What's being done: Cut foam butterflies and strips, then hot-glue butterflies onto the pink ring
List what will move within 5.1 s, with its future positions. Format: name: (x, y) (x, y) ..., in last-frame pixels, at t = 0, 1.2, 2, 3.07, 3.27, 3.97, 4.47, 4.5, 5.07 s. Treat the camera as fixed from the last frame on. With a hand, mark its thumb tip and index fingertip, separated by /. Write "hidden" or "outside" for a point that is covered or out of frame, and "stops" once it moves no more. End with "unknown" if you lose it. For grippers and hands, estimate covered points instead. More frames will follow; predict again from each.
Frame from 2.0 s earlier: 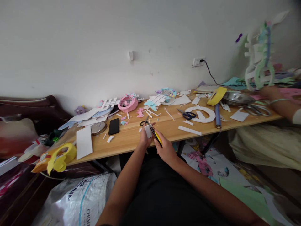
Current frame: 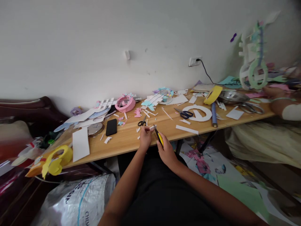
yellow and black utility knife: (159, 136) (157, 134) (156, 138) (165, 139) (166, 131) (150, 116) (141, 123) (140, 124) (141, 122)
small white foam piece: (151, 129) (151, 128) (154, 128) (151, 127) (152, 127) (144, 120) (133, 123) (132, 123) (133, 118)
left hand: (152, 129)/(149, 130) (151, 129)/(150, 130) (154, 128)/(154, 126) (150, 128)/(147, 124) (149, 127)/(147, 127) (142, 123)/(140, 124) (132, 120)/(134, 121) stops
right hand: (158, 141)/(158, 132) (158, 141)/(157, 130) (159, 144)/(158, 135) (164, 145)/(163, 137) (163, 134)/(166, 127) (147, 119)/(148, 114) (141, 126)/(140, 121) (141, 127)/(140, 122) (144, 123)/(141, 118)

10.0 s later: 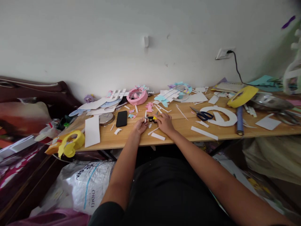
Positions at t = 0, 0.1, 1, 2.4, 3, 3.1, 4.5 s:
left hand: (147, 119)/(148, 115) (147, 118)/(148, 115) (147, 117)/(147, 117) (142, 113)/(144, 115) (146, 114)/(145, 116) (145, 114)/(145, 114) (147, 116)/(148, 118)

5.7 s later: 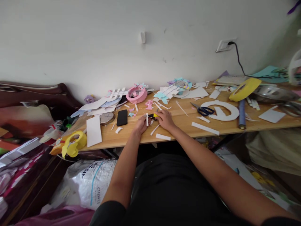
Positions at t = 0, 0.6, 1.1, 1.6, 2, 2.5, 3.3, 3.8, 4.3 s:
yellow and black utility knife: (153, 116) (154, 116) (156, 114) (153, 115) (157, 111) (158, 110) (156, 114) stops
right hand: (156, 116)/(153, 114) (156, 117)/(154, 114) (157, 116)/(155, 112) (156, 117)/(153, 114) (158, 113)/(156, 110) (163, 110)/(160, 110) (152, 119)/(156, 111) (153, 117)/(157, 114) (152, 118)/(157, 116)

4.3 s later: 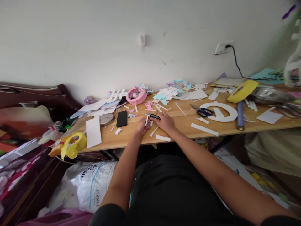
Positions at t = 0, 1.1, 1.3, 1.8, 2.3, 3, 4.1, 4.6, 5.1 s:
yellow and black utility knife: (156, 117) (154, 117) (154, 117) (154, 117) (153, 118) (153, 119) (152, 120) stops
left hand: (149, 115)/(148, 120) (147, 114)/(146, 119) (147, 113)/(146, 119) (149, 115)/(147, 120) (148, 114)/(145, 120) (142, 113)/(145, 120) (143, 112)/(146, 119) (140, 112)/(143, 119) (138, 112)/(140, 119)
right hand: (152, 119)/(157, 117) (152, 119)/(155, 116) (152, 119)/(155, 117) (152, 119)/(155, 116) (152, 121)/(155, 117) (151, 122)/(154, 118) (151, 123)/(154, 120) (150, 124)/(153, 120) (150, 125)/(152, 121)

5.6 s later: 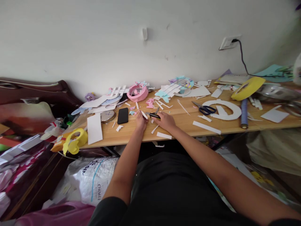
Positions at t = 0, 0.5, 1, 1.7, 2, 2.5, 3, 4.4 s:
yellow and black utility knife: (155, 116) (160, 109) (157, 112) (153, 114) (153, 113) (155, 111) (158, 113) (156, 117)
left hand: (139, 109)/(143, 114) (145, 110)/(144, 113) (144, 110)/(143, 112) (148, 112)/(147, 115) (148, 112)/(146, 114) (147, 112)/(146, 113) (146, 111)/(144, 113) (148, 112)/(149, 114)
right hand: (153, 118)/(156, 116) (160, 112)/(162, 109) (157, 114)/(157, 111) (154, 117)/(155, 113) (155, 116)/(155, 113) (157, 114)/(156, 110) (157, 114)/(158, 114) (155, 119)/(155, 115)

